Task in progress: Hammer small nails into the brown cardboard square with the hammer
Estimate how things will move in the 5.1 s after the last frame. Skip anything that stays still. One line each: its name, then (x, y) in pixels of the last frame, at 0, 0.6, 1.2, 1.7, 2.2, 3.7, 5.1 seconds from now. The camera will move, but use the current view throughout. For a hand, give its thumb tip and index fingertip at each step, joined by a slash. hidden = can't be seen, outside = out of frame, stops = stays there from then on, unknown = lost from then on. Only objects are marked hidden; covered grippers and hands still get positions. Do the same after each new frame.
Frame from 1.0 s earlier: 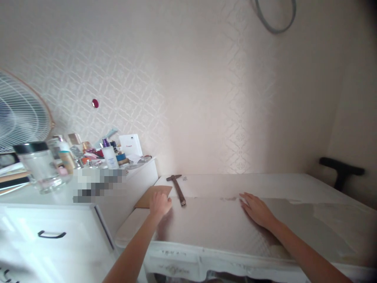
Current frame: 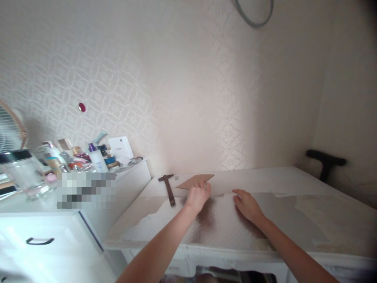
wooden-handled hammer: (168, 189) (168, 189) (168, 189) (168, 189) (157, 193) (160, 190) (219, 175)
brown cardboard square: (195, 182) (225, 197) (236, 194) (232, 195) stops
left hand: (203, 191)/(207, 186) (210, 188)/(206, 189) (209, 186)/(209, 188) (168, 186)/(167, 183) (171, 182)/(172, 179) (189, 185)/(189, 184) (217, 181)/(215, 183)
right hand: (236, 196)/(232, 192) (242, 196)/(239, 191) (243, 187)/(242, 184) (245, 185)/(242, 185) (245, 187)/(242, 187) (243, 188)/(239, 186) (232, 181)/(227, 181)

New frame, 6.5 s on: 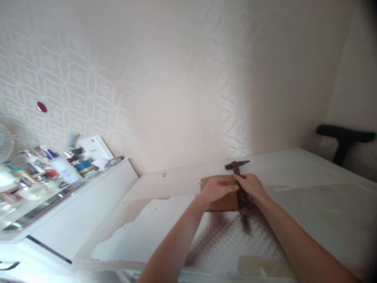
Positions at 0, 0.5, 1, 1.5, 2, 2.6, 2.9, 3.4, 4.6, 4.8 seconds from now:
wooden-handled hammer: (241, 191) (250, 188) (252, 187) (251, 192) stops
small metal nail: hidden hidden hidden hidden (206, 177) hidden hidden hidden (205, 185) (205, 184)
left hand: (231, 184)/(230, 184) (196, 182)/(197, 182) (199, 184)/(202, 184) (200, 181)/(203, 180) (206, 177)/(206, 177) (202, 176)/(204, 174) (201, 180)/(206, 176) (202, 183)/(206, 179) (202, 180)/(207, 179) (202, 180)/(207, 179)
right hand: (235, 176)/(236, 181) (244, 179)/(247, 180) (248, 180)/(251, 181) (237, 171)/(237, 168) (208, 179)/(205, 179) (223, 176)/(221, 176) (227, 177)/(225, 178) (221, 179)/(219, 180) (210, 185)/(205, 188) (211, 181)/(207, 182)

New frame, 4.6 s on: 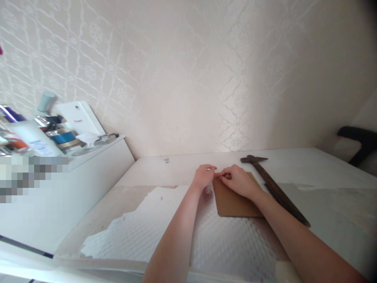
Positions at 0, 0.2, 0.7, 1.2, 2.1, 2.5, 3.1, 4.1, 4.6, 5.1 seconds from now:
wooden-handled hammer: (273, 185) (273, 185) (271, 182) (267, 172) (256, 169) (257, 173) stops
left hand: (213, 170)/(218, 169) (214, 169)/(218, 169) (213, 163)/(218, 169) (212, 161)/(216, 169) (206, 160)/(214, 169) stops
right hand: (223, 176)/(217, 178) (226, 172)/(219, 173) (259, 174)/(265, 166) (262, 169)/(260, 165) (250, 174)/(238, 167) (249, 177)/(238, 171) stops

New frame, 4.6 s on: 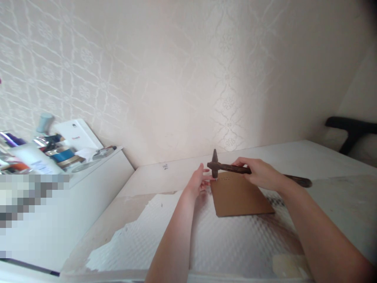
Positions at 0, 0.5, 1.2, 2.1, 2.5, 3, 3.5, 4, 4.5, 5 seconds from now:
wooden-handled hammer: (249, 171) (250, 171) (250, 171) (271, 170) (271, 172) (271, 179) stops
small metal nail: hidden hidden hidden hidden hidden hidden hidden hidden (189, 161) (217, 173)
left hand: (203, 163)/(211, 171) (203, 163)/(211, 171) (203, 164)/(211, 171) (201, 164)/(208, 168) (200, 164)/(206, 168) (202, 168)/(205, 168) (166, 166)/(165, 165) (165, 170)/(164, 170) (189, 162)/(190, 161) (215, 176)/(218, 176)
right hand: (243, 176)/(233, 171) (243, 176)/(233, 171) (243, 176)/(233, 171) (260, 166)/(259, 155) (263, 166)/(262, 160) (228, 171)/(226, 168) (226, 171)/(224, 173) stops

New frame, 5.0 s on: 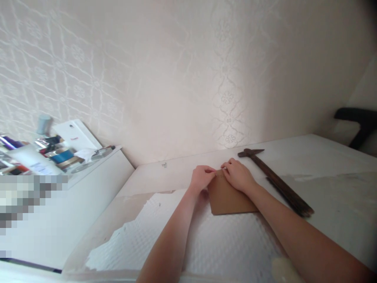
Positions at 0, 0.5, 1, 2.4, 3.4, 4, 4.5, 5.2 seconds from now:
wooden-handled hammer: (273, 176) (273, 176) (270, 172) (246, 165) stops
left hand: (214, 174)/(218, 174) (214, 176)/(217, 176) (216, 176)/(218, 176) (210, 166)/(214, 169) (208, 163)/(213, 169) stops
right hand: (225, 169)/(222, 169) (225, 169)/(223, 169) (255, 163)/(262, 155) (241, 168)/(230, 162) stops

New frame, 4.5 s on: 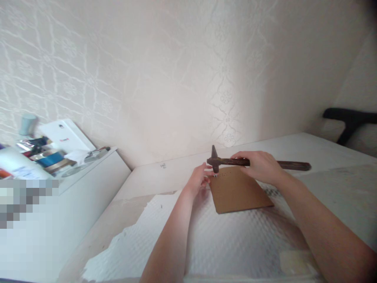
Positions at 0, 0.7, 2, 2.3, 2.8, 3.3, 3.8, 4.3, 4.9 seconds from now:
wooden-handled hammer: (249, 163) (249, 164) (249, 163) (249, 163) (249, 163) (248, 163) (249, 165) (251, 164) (270, 166)
right hand: (243, 166)/(231, 161) (243, 167)/(231, 162) (243, 167)/(232, 162) (243, 167)/(232, 162) (242, 167)/(231, 162) (243, 166)/(231, 161) (242, 167)/(232, 163) (244, 165)/(233, 159) (259, 161)/(261, 153)

